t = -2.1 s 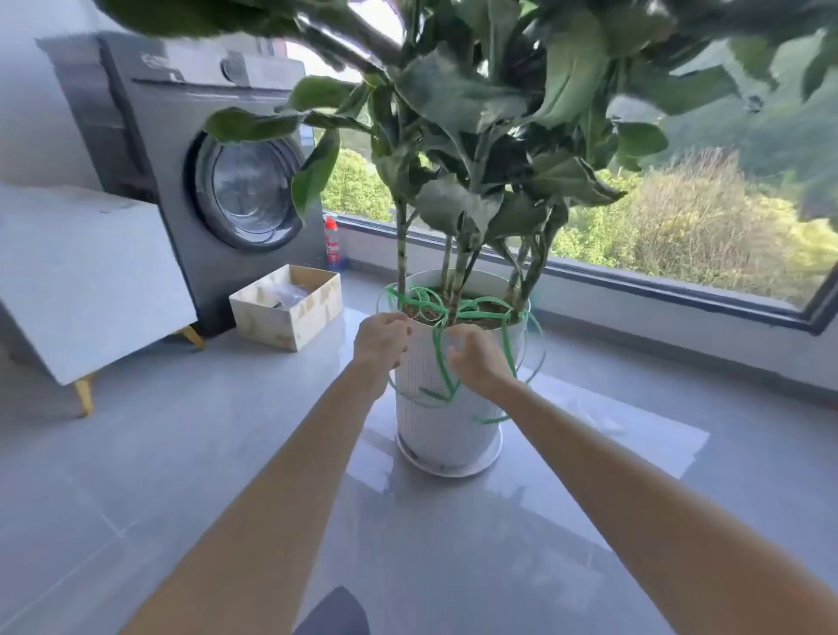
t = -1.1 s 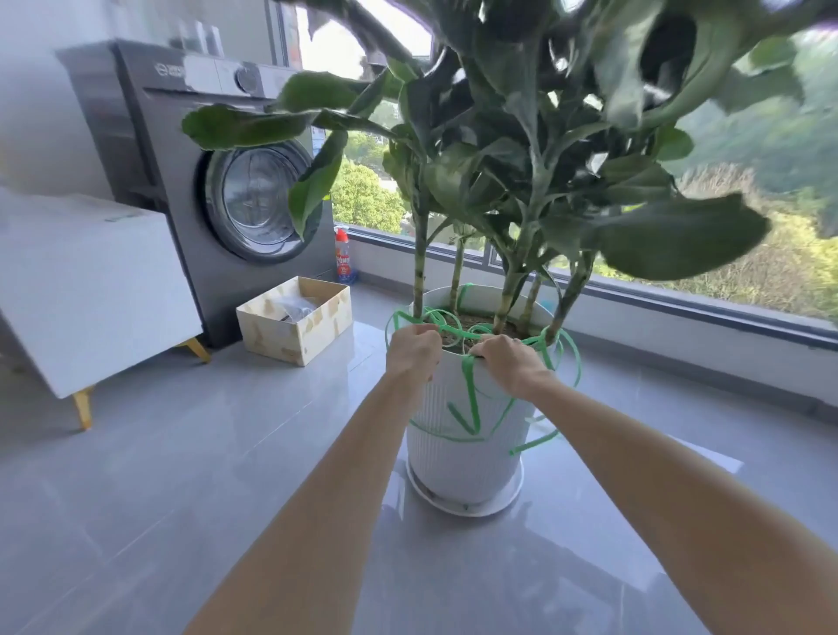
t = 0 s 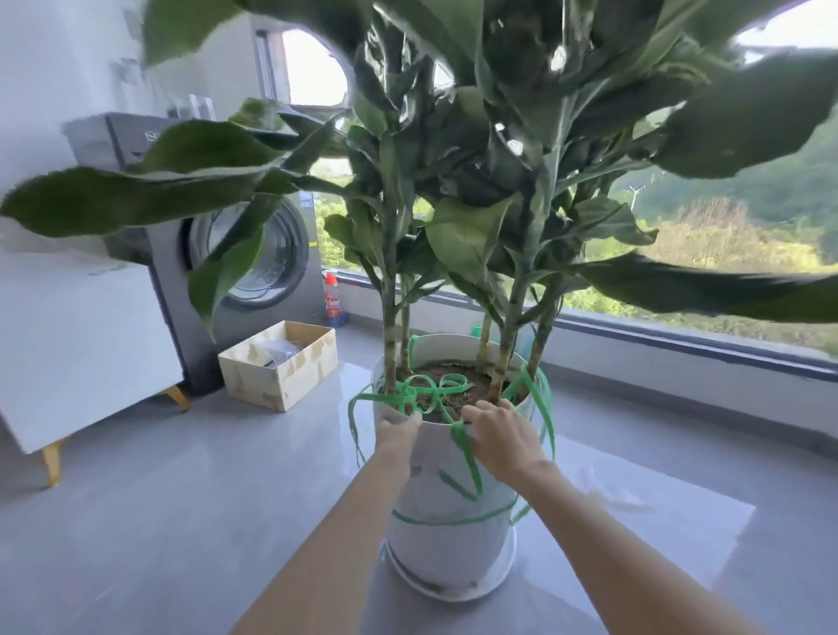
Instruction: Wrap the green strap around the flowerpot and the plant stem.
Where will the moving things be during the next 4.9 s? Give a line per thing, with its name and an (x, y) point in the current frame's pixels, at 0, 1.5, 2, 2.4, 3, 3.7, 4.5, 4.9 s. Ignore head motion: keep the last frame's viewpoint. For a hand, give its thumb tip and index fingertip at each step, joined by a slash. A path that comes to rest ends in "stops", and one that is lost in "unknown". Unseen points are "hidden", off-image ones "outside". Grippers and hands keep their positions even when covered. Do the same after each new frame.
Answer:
green plastic strap: (439, 397) (478, 451) (481, 458) (499, 457) (434, 460) (455, 458) (456, 461) (463, 461)
white ribbed flowerpot with leafy plant: (450, 461) (470, 513) stops
left hand: (422, 413)/(402, 423) (444, 479)/(453, 461) (584, 601)/(587, 579) (455, 420)/(461, 447) (388, 395)/(381, 430) (351, 343)/(364, 380) (335, 354)/(340, 401) (460, 450)/(392, 457)
right hand: (458, 422)/(464, 423) (567, 431)/(550, 430) (585, 429)/(569, 412) (569, 461)/(558, 463) (466, 443)/(459, 435) (537, 578)/(541, 582) (510, 452)/(511, 477) (491, 437)/(502, 459)

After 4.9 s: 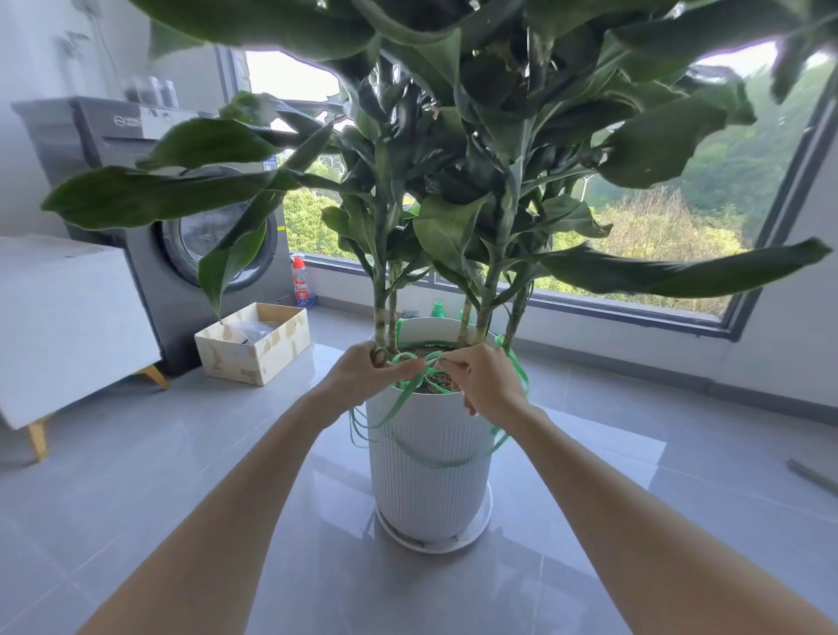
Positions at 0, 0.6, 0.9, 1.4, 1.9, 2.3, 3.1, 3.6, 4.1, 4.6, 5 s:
green plastic strap: (427, 368) (423, 375) (412, 378) (417, 377) (419, 373) (420, 373) (426, 372) (432, 376) (428, 378) (433, 376) (445, 375)
left hand: (425, 361)/(379, 368) (325, 356)/(310, 360) (360, 387)/(334, 373) (393, 373)/(391, 369) (380, 356)/(380, 356) (365, 345)/(370, 346) (368, 370)/(371, 382) (400, 399)/(400, 412) (407, 395)/(401, 402) (408, 396)/(408, 406) (430, 401)/(424, 408)
right hand: (446, 359)/(454, 376) (471, 400)/(497, 433) (446, 440)/(461, 461) (442, 409)/(437, 396) (446, 381)/(443, 392) (474, 425)/(476, 424) (480, 368)/(468, 383) (474, 390)/(473, 404) (460, 384)/(495, 391) (476, 383)/(478, 395) (481, 380)/(486, 396)

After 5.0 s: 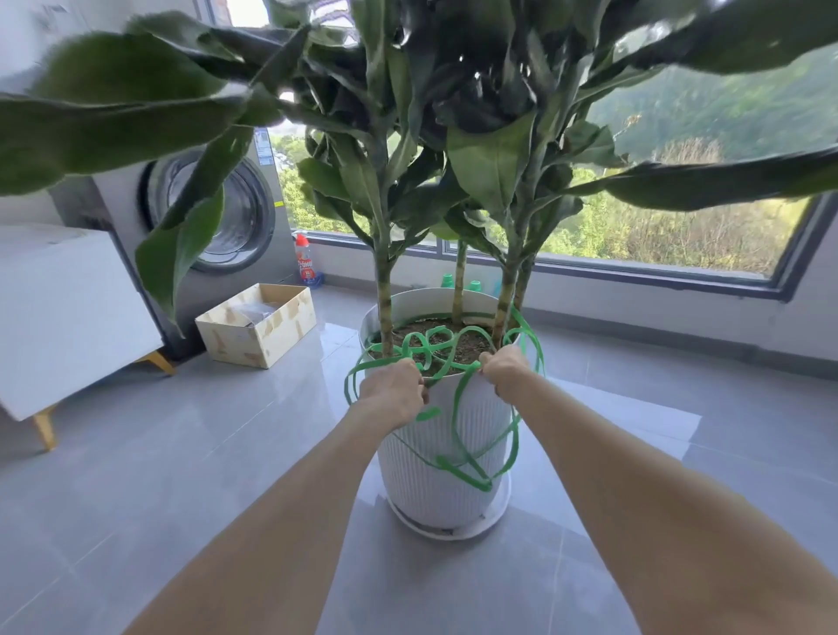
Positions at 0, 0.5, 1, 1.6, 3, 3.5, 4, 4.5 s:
green plastic strap: (440, 354) (430, 352) (409, 356) (407, 358) (412, 355) stops
left hand: (422, 384)/(416, 392) (384, 352)/(386, 362) (365, 335)/(369, 344) (383, 325)/(380, 332) (355, 285)/(382, 300) (378, 283)/(386, 285) (356, 281)/(360, 284) (348, 290)/(355, 291)
right hand: (484, 358)/(488, 377) (503, 371)/(505, 380) (421, 336)/(424, 341) (437, 341)/(413, 304) (421, 285)/(425, 288) (403, 280)/(412, 281) (408, 285)/(407, 281) (425, 285)/(422, 287)

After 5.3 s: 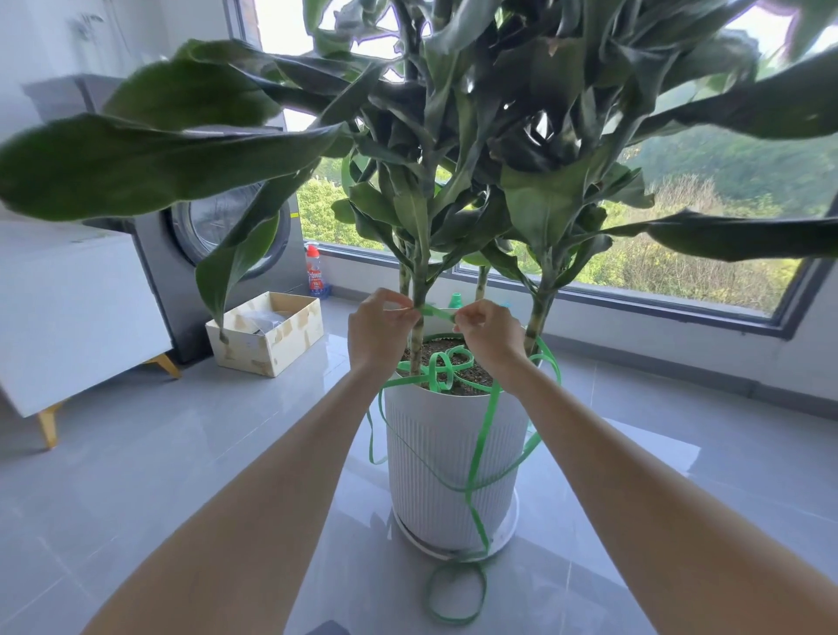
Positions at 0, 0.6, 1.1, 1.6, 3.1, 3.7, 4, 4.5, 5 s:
left hand: (419, 308)/(409, 303) (420, 305)/(410, 298) (421, 300)/(412, 293) (420, 300)/(411, 294) (402, 301)/(405, 296) (411, 310)/(405, 308) stops
right hand: (462, 314)/(454, 313) (451, 307)/(449, 303) (449, 323)/(439, 313) (447, 324)/(431, 313) (432, 369)/(416, 310) (461, 376)/(425, 309) (463, 378)/(422, 310) (469, 362)/(425, 307) (474, 348)/(443, 307)

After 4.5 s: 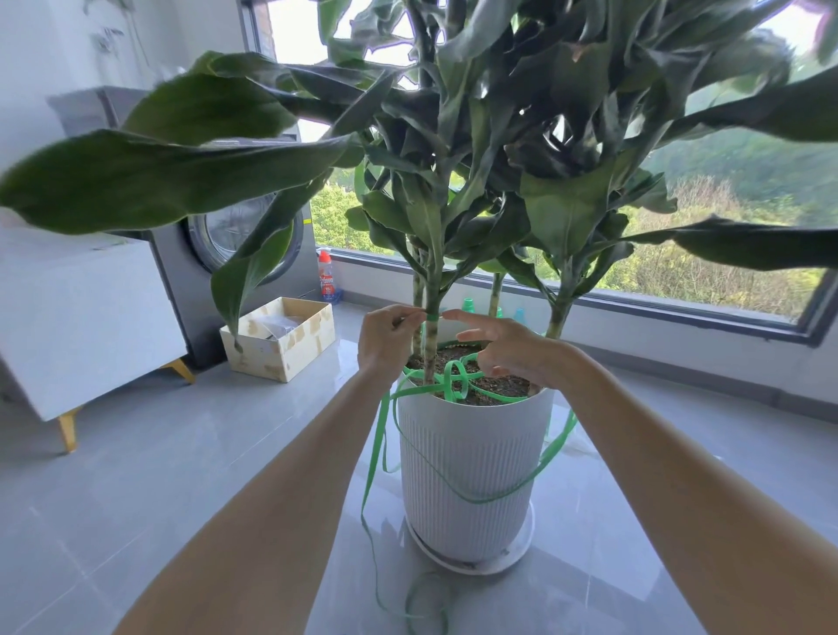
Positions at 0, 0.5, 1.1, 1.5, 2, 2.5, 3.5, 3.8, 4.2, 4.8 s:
green plastic strap: (454, 384) (457, 381) (460, 380) (459, 379) (458, 379) (455, 380) (461, 376) (468, 376) (473, 372) (482, 376)
left hand: (422, 312)/(423, 309) (424, 314)/(422, 313) (425, 306)/(408, 308) (438, 310)/(436, 304) (433, 314)/(437, 308) (426, 313)/(432, 307) (423, 316)/(434, 309) (422, 317)/(431, 310) (421, 315)/(427, 309) (467, 344)/(450, 354)
right hand: (486, 372)/(441, 315) (491, 357)/(459, 315) (503, 351)/(470, 317) (496, 352)/(463, 323) (496, 340)/(478, 317) (459, 328)/(445, 308) (484, 318)/(507, 334) (521, 404)/(545, 397) (543, 387)/(552, 398) (530, 320)/(535, 321)

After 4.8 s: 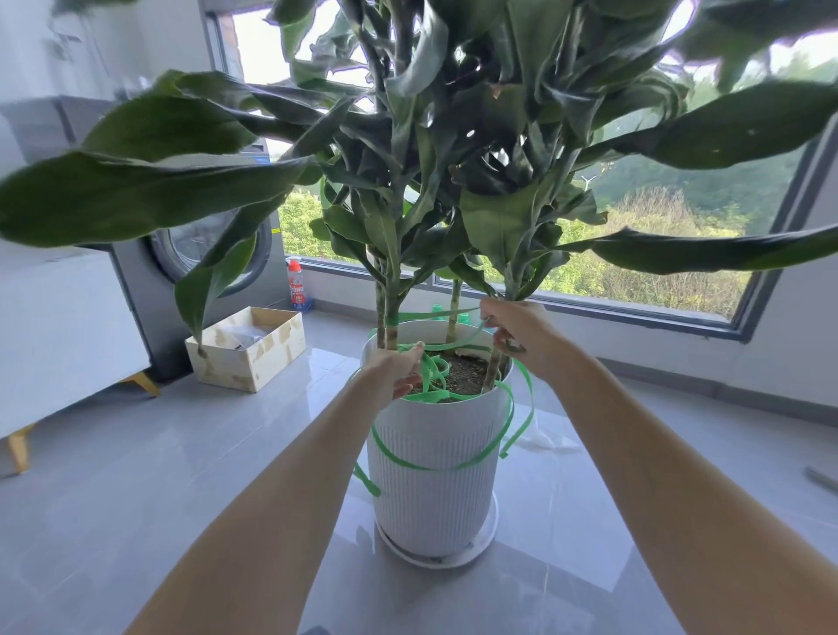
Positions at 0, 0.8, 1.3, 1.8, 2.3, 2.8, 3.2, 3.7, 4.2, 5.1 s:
green plastic strap: (436, 374) (430, 381) (441, 373) (431, 371) (420, 378) (429, 379) (436, 378) (432, 377) (447, 372) (449, 376)
left hand: (423, 346)/(409, 356) (378, 388)/(372, 390) (432, 367)/(419, 339) (403, 375)/(400, 392) (353, 434)/(356, 458) (345, 453)/(344, 474) (414, 456)/(407, 422) (442, 441)/(424, 456) (453, 413)/(447, 421) (459, 374)/(441, 384)
right hand: (476, 321)/(481, 323) (510, 376)/(520, 386) (474, 353)/(486, 386) (508, 319)/(494, 344) (514, 298)/(493, 306) (542, 292)/(526, 306) (497, 300)/(491, 328) (466, 392)/(490, 375) (468, 373)/(490, 376) (463, 377)/(486, 388)

